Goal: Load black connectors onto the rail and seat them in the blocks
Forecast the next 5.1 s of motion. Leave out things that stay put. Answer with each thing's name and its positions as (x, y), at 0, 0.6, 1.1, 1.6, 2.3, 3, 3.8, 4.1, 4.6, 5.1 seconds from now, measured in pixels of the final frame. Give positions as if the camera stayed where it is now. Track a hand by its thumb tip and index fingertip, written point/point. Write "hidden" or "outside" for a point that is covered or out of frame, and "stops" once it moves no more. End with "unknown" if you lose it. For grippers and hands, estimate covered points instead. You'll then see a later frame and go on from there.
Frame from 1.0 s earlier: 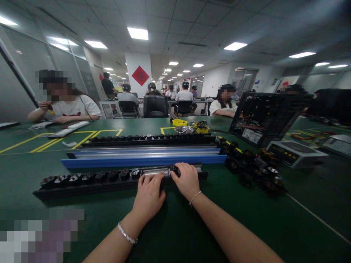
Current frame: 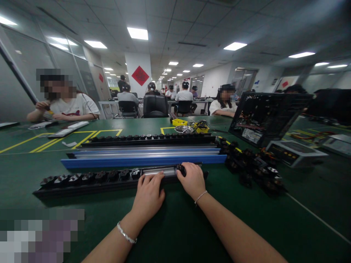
black connector: (181, 169) (184, 169) (185, 168) (188, 168) (189, 168) (190, 167) (194, 167) (196, 166) stops
right hand: (179, 170)/(181, 165) (182, 170)/(184, 166) (182, 168)/(184, 165) (186, 168)/(188, 165) (187, 168)/(188, 168) (188, 168)/(190, 166) (192, 166)/(194, 167) (195, 167)/(196, 167) stops

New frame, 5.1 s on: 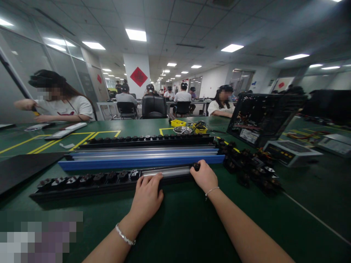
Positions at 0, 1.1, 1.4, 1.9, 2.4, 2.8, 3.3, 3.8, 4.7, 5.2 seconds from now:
black connector: (196, 167) (199, 166) (200, 166) (202, 165) (208, 165) (235, 161) hidden hidden hidden hidden
left hand: (159, 189)/(164, 175) (159, 189)/(164, 176) (159, 189)/(164, 175) (159, 189)/(163, 176) (159, 189)/(163, 175) (159, 189)/(163, 175) (159, 190)/(163, 176) (159, 188)/(161, 174) (153, 181)/(146, 171) (153, 181)/(146, 172)
right hand: (194, 167)/(197, 166) (198, 166)/(200, 163) (198, 166)/(200, 163) (200, 166)/(202, 163) (206, 165)/(208, 162) (234, 162)/(239, 159) (241, 164)/(241, 160) (224, 158)/(228, 149) (192, 167)/(190, 162) (192, 167)/(190, 162)

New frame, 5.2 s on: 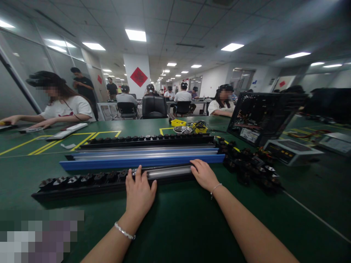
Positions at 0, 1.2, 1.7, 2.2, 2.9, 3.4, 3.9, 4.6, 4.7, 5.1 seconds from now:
black connector with silver contacts: (135, 173) (142, 173) (143, 173) (145, 172) (146, 172) (147, 172) (149, 172) (151, 171) stops
left hand: (153, 181)/(146, 172) (152, 183)/(149, 173) (153, 184)/(150, 172) (153, 184)/(151, 173) (153, 184)/(153, 172) (154, 184)/(153, 172) (154, 183)/(154, 171) (155, 184)/(156, 172) stops

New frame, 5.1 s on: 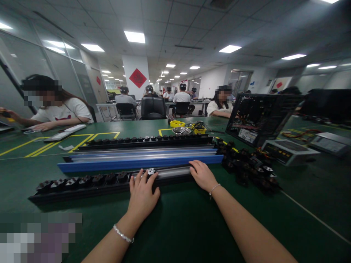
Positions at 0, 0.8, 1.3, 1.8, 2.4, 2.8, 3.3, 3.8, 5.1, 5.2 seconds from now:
black connector with silver contacts: (151, 172) (155, 172) (157, 172) (161, 173) (164, 171) (165, 172) (166, 171) (171, 171) (179, 169) (180, 169)
right hand: (191, 167)/(189, 162) (191, 167)/(189, 163) (191, 167)/(189, 162) (168, 177)/(168, 163) (162, 174)/(162, 167) (162, 173)/(163, 166) (164, 172)/(165, 166) (169, 172)/(169, 166) (177, 169)/(177, 166) (178, 169)/(178, 166)

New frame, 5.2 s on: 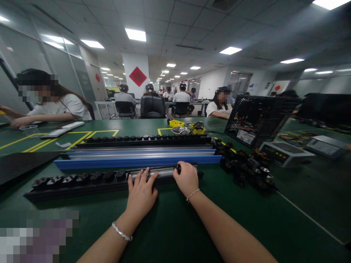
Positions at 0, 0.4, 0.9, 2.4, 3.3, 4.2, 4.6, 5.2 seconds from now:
black connector with silver contacts: (178, 169) (181, 168) (185, 167) (192, 165) (194, 165) (196, 165) (197, 164) (199, 164)
right hand: (177, 169)/(177, 165) (180, 168)/(180, 165) (185, 168)/(184, 165) (192, 167)/(192, 165) (192, 167)/(195, 162) (194, 167)/(196, 162) stops

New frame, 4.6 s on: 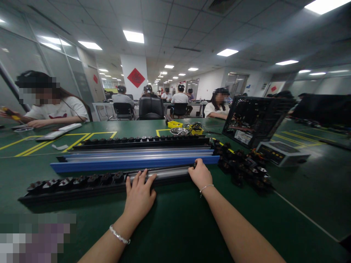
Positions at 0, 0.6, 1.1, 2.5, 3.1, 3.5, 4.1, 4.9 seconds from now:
black connector: (118, 178) (118, 178) (118, 178) (118, 178) hidden hidden (127, 173) (128, 176)

